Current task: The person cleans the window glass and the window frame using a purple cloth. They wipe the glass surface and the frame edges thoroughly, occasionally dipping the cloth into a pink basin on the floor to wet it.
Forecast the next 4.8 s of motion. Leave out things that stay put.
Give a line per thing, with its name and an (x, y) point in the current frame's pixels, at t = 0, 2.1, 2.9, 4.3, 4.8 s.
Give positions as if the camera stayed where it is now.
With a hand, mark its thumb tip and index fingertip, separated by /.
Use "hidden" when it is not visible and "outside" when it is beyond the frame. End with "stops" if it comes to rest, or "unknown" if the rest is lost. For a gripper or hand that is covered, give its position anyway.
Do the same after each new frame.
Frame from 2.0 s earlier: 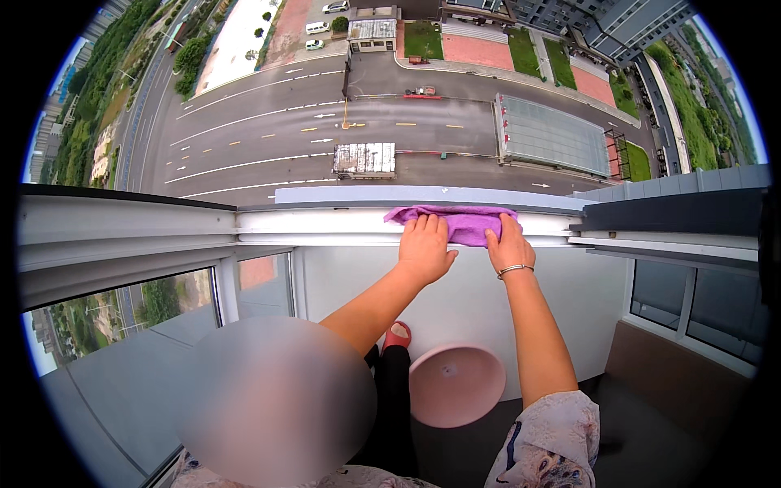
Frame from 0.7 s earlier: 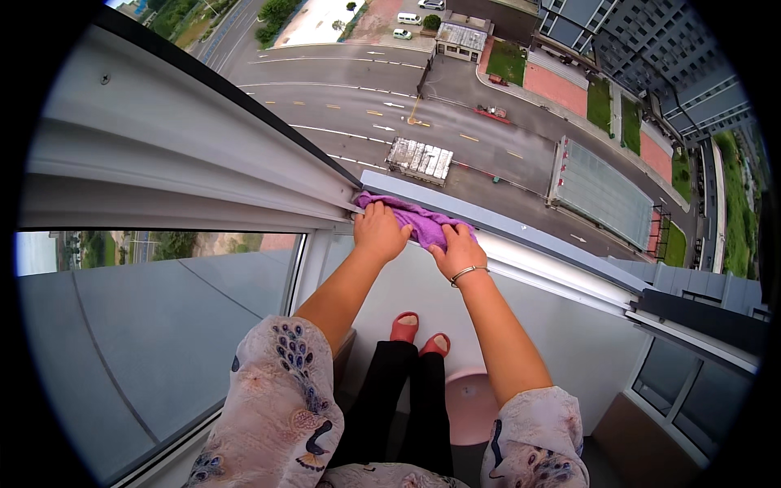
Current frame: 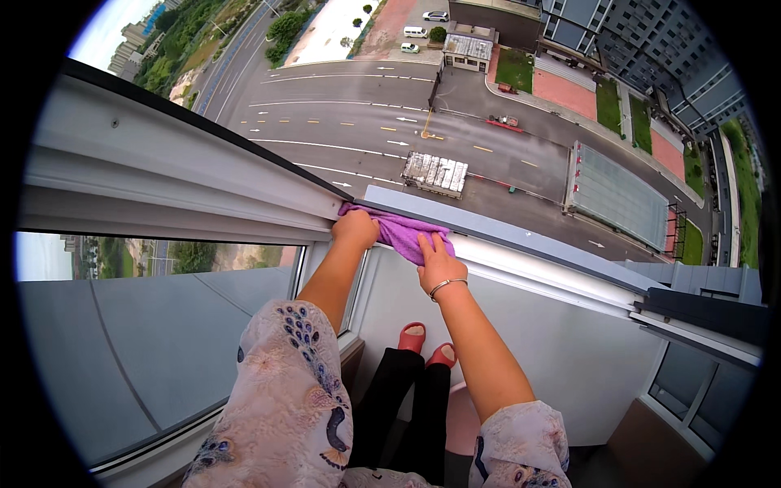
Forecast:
purple cloth: (400, 232) (597, 292) (462, 247) (530, 318) (651, 383)
left hand: (376, 221)/(364, 225) (586, 328)/(590, 293) (431, 259)/(427, 233) (525, 326)/(531, 317) (636, 429)/(650, 388)
right hand: (422, 269)/(425, 236) (605, 306)/(629, 295) (492, 275)/(507, 258) (529, 341)/(533, 325) (644, 386)/(655, 372)

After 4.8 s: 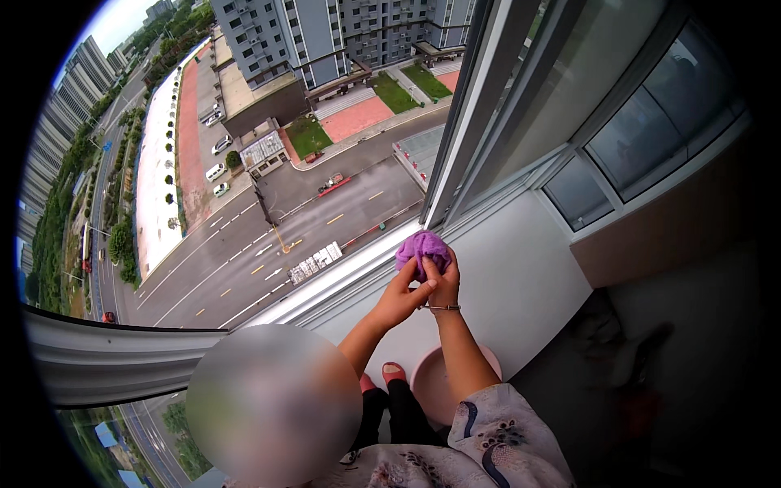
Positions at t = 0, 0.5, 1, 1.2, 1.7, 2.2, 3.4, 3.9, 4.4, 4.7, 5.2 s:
purple cloth: (422, 251) (470, 156) (477, 122) (468, 129) (464, 126) (460, 131) (249, 264) (256, 189) (182, 258) (155, 291) (229, 313)
sliding glass window pane: (549, 79) (571, 50) (585, 33) (585, 25) (567, 44) (573, 33) outside (234, 14) (150, 90) (121, 164) (139, 182)
left hand: (434, 281)/(424, 254) (477, 104)/(456, 83) (483, 54)/(461, 32) (466, 8)/outside (272, 194)/(276, 180) (252, 209)/(251, 189) (153, 200)/(116, 167) (90, 260)/(36, 261) (73, 300)/(43, 295) (66, 324)/(41, 314) unknown
right hand: (425, 257)/(433, 241) (470, 160)/(490, 128) (482, 124)/(498, 88) (478, 133)/(495, 93) (473, 107)/(492, 82) (474, 113)/(483, 89) (258, 251)/(240, 203) (285, 176)/(266, 78) (201, 248)/(153, 183) (176, 279)/(120, 226) (247, 303)/(197, 254)

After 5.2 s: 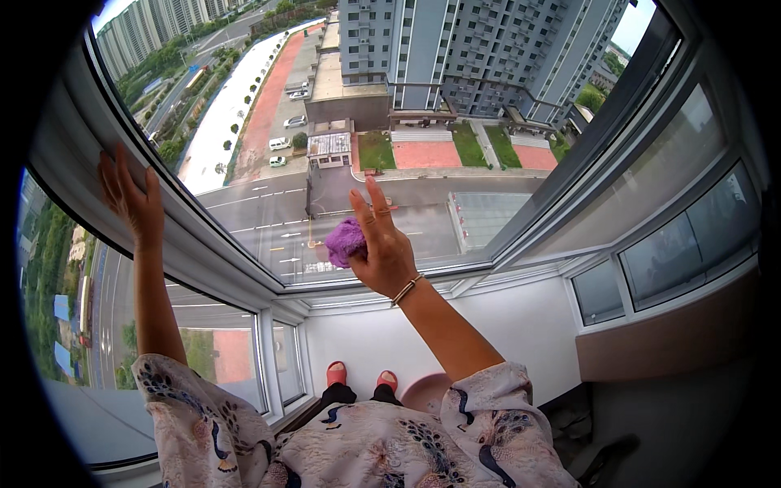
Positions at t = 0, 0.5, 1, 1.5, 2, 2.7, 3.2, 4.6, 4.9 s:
purple cloth: (345, 243) (349, 120) (352, 299) (389, 332) (402, 335) (340, 329) (343, 327) (297, 249) (187, 150)
sliding glass window pane: (384, 122) (361, 92) stops
left hand: (146, 164)/(122, 144) (144, 165)/(125, 143) (150, 160)/(131, 138) (213, 243)/(189, 223) (333, 313)/(335, 292) (306, 330)/(316, 309) (309, 333)/(315, 313) (289, 250)/(282, 238) (190, 172)/(164, 156)
right hand: (355, 245)/(357, 190) (364, 135)/(355, 96) (363, 287)/(351, 279) (421, 317)/(412, 302) (426, 322)/(417, 306) (376, 294)/(371, 289) (391, 310)/(364, 302) (308, 252)/(303, 239) (213, 162)/(196, 142)

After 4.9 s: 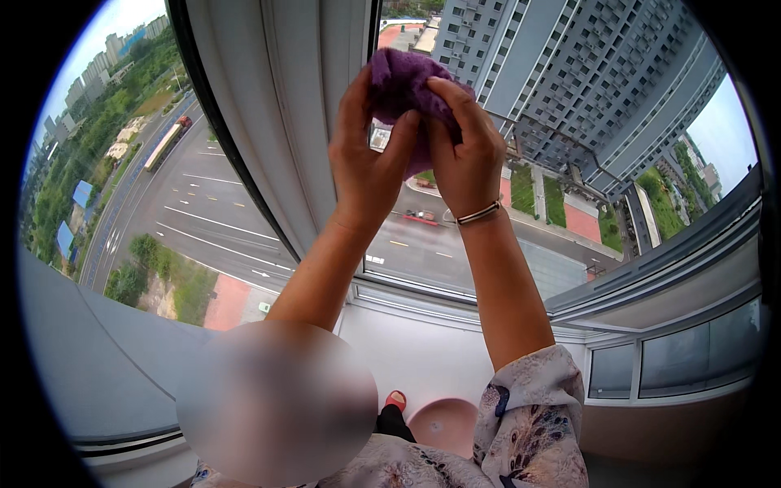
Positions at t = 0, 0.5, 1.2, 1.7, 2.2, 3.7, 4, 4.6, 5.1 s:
purple cloth: (412, 98) (406, 246) (498, 253) (538, 254) (669, 168) (688, 225) (591, 287) (601, 292) (556, 334)
left hand: (407, 123)/(375, 85) (406, 250)/(399, 228) (496, 257)/(508, 237) (526, 255)/(541, 238) (646, 191)/(657, 158) (672, 246)/(690, 225) (583, 300)/(599, 285) (586, 303)/(604, 288) (545, 381)/(570, 357)
right hand: (433, 128)/(434, 97) (416, 253)/(417, 241) (508, 258)/(513, 247) (544, 259)/(551, 248) (664, 199)/(675, 190) (685, 242)/(694, 232) (592, 290)/(599, 286) (599, 296)/(607, 289) (570, 340)/(572, 328)

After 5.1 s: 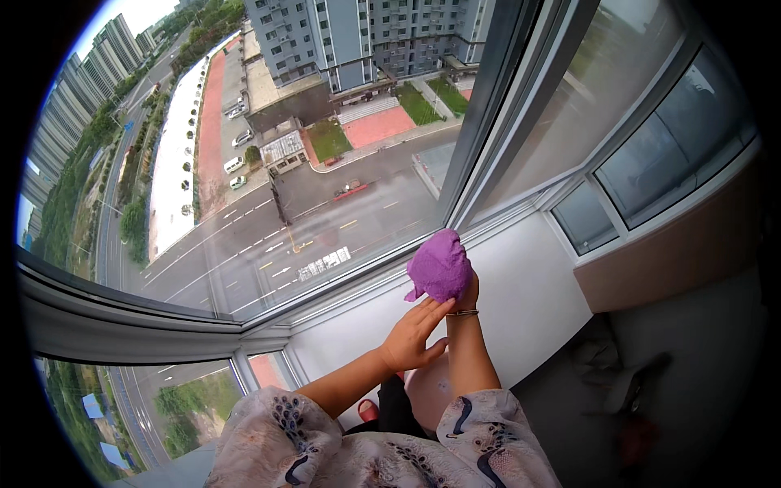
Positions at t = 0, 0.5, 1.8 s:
purple cloth: (439, 266) (474, 351) (348, 422)
left hand: (443, 339)/(452, 298) (339, 410)/(336, 392) (331, 413)/(351, 407)
right hand: (464, 260)/(455, 246) (506, 345)/(484, 332) (367, 443)/(358, 427)

